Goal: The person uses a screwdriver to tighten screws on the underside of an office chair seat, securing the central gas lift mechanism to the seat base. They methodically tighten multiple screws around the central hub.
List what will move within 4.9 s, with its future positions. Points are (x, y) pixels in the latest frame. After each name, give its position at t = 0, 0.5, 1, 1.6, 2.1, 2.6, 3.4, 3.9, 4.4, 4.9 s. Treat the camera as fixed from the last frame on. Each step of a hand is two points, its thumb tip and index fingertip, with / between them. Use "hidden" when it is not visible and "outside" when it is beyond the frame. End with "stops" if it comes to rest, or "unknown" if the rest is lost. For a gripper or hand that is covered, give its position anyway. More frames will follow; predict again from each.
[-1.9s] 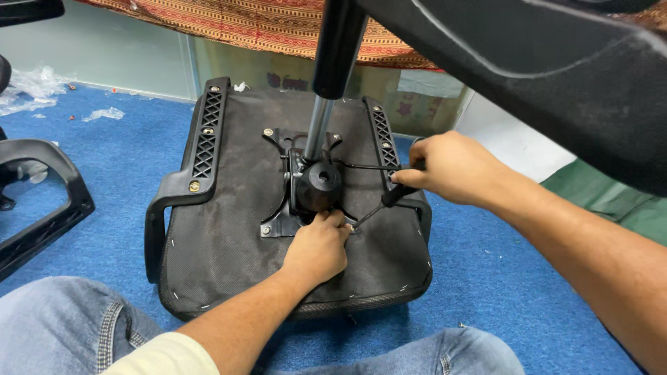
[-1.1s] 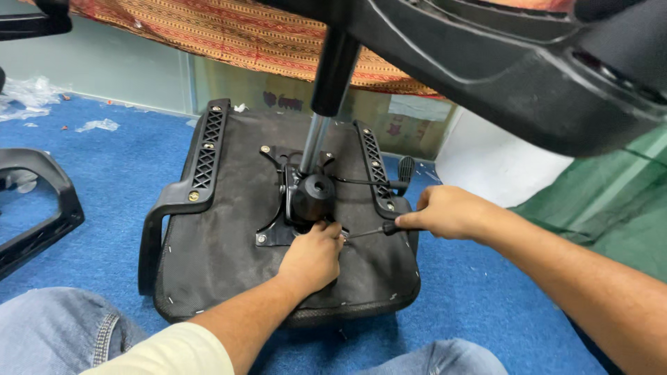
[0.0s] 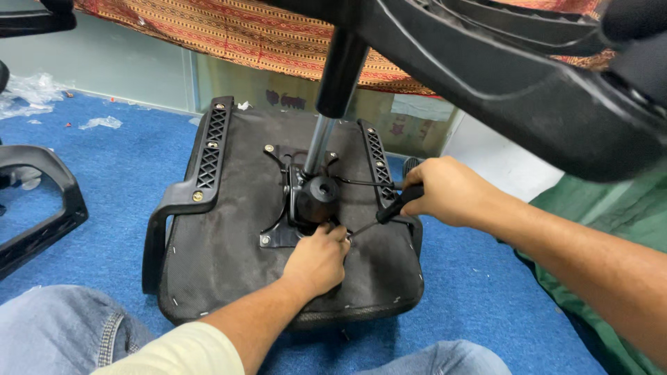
black-handled screwdriver: (389, 213) (387, 231) (385, 216) (391, 221) (394, 230) (393, 222) (393, 219) (391, 227) (390, 238) (391, 222)
left hand: (340, 258)/(342, 253) (337, 261)/(340, 253) (337, 258)/(341, 249) (338, 260)/(340, 249) (340, 258)/(345, 240) (342, 257)/(347, 241) (339, 255)/(347, 239) (340, 256)/(345, 248) (338, 257)/(341, 252) (337, 259)/(343, 254)
right hand: (406, 215)/(410, 196) (393, 225)/(423, 219) (392, 214)/(404, 202) (417, 230)/(411, 205) (402, 219)/(432, 228) (403, 224)/(413, 209) (401, 210)/(411, 203) (401, 229)/(407, 201) (395, 224)/(420, 243) (417, 231)/(403, 205)

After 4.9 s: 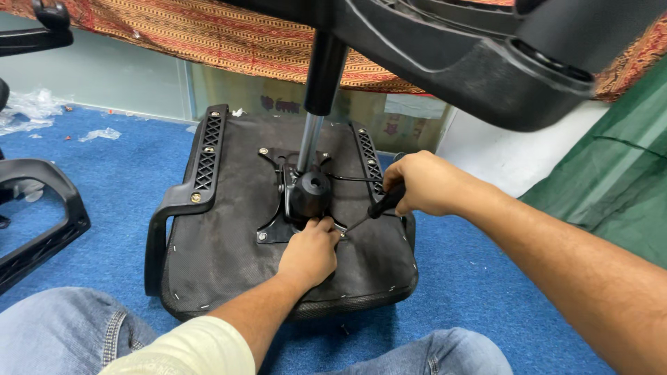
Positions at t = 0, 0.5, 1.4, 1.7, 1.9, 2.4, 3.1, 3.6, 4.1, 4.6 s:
black-handled screwdriver: (378, 208) (377, 212) (383, 212) (376, 207) (376, 204) (381, 209) (381, 218) (390, 221) (312, 232) (297, 217)
left hand: (330, 248)/(336, 243) (335, 243)/(337, 240) (336, 245)/(335, 245) (336, 247)/(335, 245) (338, 245)/(336, 244) (340, 248)/(339, 245) (334, 253)/(338, 245) (327, 253)/(334, 248) (284, 264)/(257, 235) (272, 255)/(261, 240)
right hand: (403, 215)/(390, 192) (383, 200)/(403, 208) (387, 210)/(414, 212) (394, 210)/(394, 189) (387, 203)/(395, 188) (393, 212)/(400, 185) (388, 204)/(420, 220) (402, 211)/(422, 223) (325, 228)/(341, 210) (306, 215)/(322, 192)

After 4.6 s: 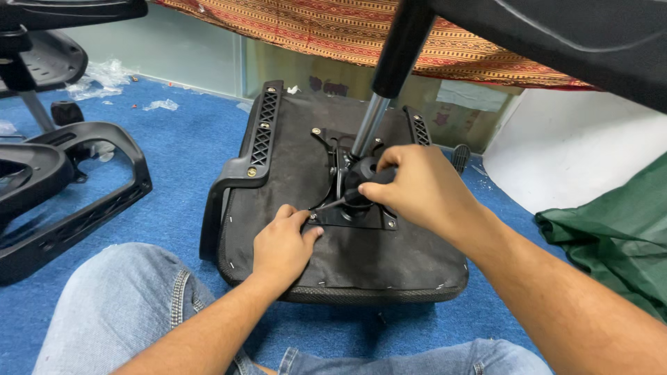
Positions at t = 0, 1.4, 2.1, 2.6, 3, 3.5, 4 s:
black-handled screwdriver: (354, 194) (369, 291) (385, 301) (410, 316) (511, 293) (607, 326) (598, 328)
silver screw: (313, 216) (309, 213) (310, 199) (328, 203) hidden hidden hidden
left hand: (320, 230)/(309, 215) (306, 212)/(312, 211) (310, 188)/(306, 190) (327, 192)/(327, 197) (380, 192)/(383, 190) (523, 303)/(511, 318) (495, 303)/(498, 323)
right hand: (365, 192)/(381, 170) (389, 263)/(400, 244) (394, 268)/(400, 254) (401, 274)/(405, 258) (475, 277)/(479, 263) (514, 313)/(510, 303) (517, 317)/(509, 322)

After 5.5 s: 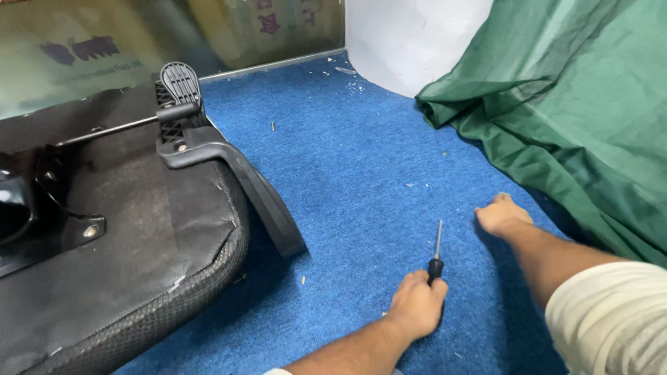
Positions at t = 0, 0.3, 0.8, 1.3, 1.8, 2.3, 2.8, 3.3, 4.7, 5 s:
black-handled screwdriver: (436, 266) (436, 290) outside outside stops
small metal washer: (502, 196) (469, 230) (415, 327) (237, 373) outside outside outside outside outside outside
left hand: (441, 281)/(429, 282) (436, 282)/(427, 286) (338, 309)/(324, 307) outside outside outside outside outside outside outside
right hand: (479, 207)/(495, 198) (459, 247)/(467, 234) (421, 311)/(431, 314) (275, 321)/(275, 315) outside outside outside outside outside (10, 225)/(13, 229)

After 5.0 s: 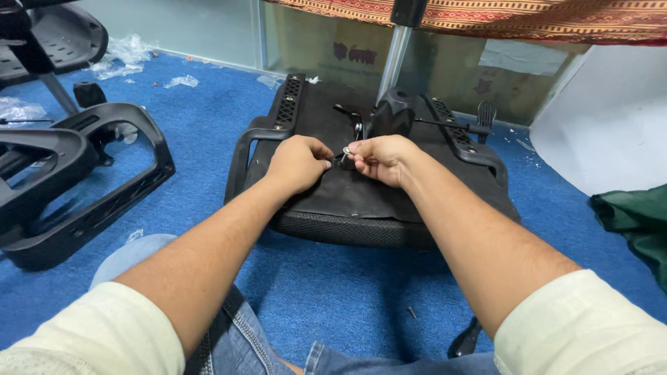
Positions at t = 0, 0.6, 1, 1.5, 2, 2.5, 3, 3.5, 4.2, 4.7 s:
black-handled screwdriver: (472, 330) (472, 330) (472, 330) (473, 321) (487, 311) (523, 267) (402, 213) (405, 122) (375, 85) (352, 88)
silver screw: (345, 154) (337, 166) (337, 172) stops
small metal washer: (347, 151) (337, 167) (337, 173) stops
left hand: (328, 167)/(330, 158) (328, 168)/(336, 162) (325, 172)/(334, 173) (328, 175)/(334, 175) (326, 176)/(333, 176) (344, 178)/(346, 167) (356, 186)/(356, 177) (326, 176)/(325, 174) stops
right hand: (353, 147)/(351, 150) (340, 164)/(356, 164) (478, 204)/(476, 226) (476, 282)/(490, 297) (483, 295)/(507, 286) (515, 265)/(501, 244) (388, 204)/(381, 187) (419, 147)/(422, 120) (381, 85)/(395, 55) (360, 85)/(369, 54)

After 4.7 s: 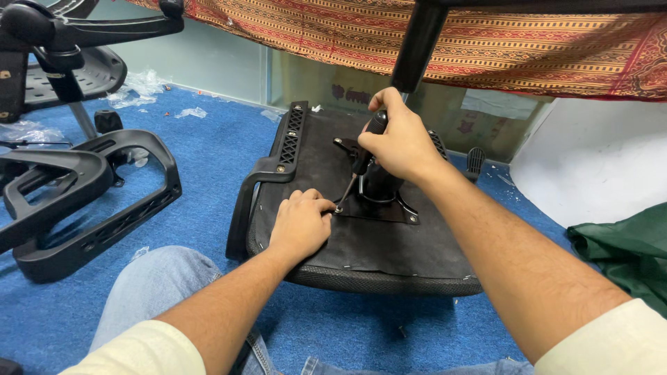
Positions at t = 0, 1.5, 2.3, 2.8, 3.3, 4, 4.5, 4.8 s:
black-handled screwdriver: (362, 162) (355, 153) (346, 150) (349, 156) (357, 157) (361, 159) stops
left hand: (329, 215)/(333, 210) (347, 198)/(338, 191) (338, 199)/(337, 194) (338, 204)/(329, 205) (333, 207)/(333, 205) stops
right hand: (365, 138)/(374, 111) (352, 121)/(372, 112) (345, 125)/(350, 108) (352, 133)/(363, 115) (358, 128)/(382, 125) (369, 148)/(368, 110) (369, 133)/(379, 115) (362, 131)/(382, 131)

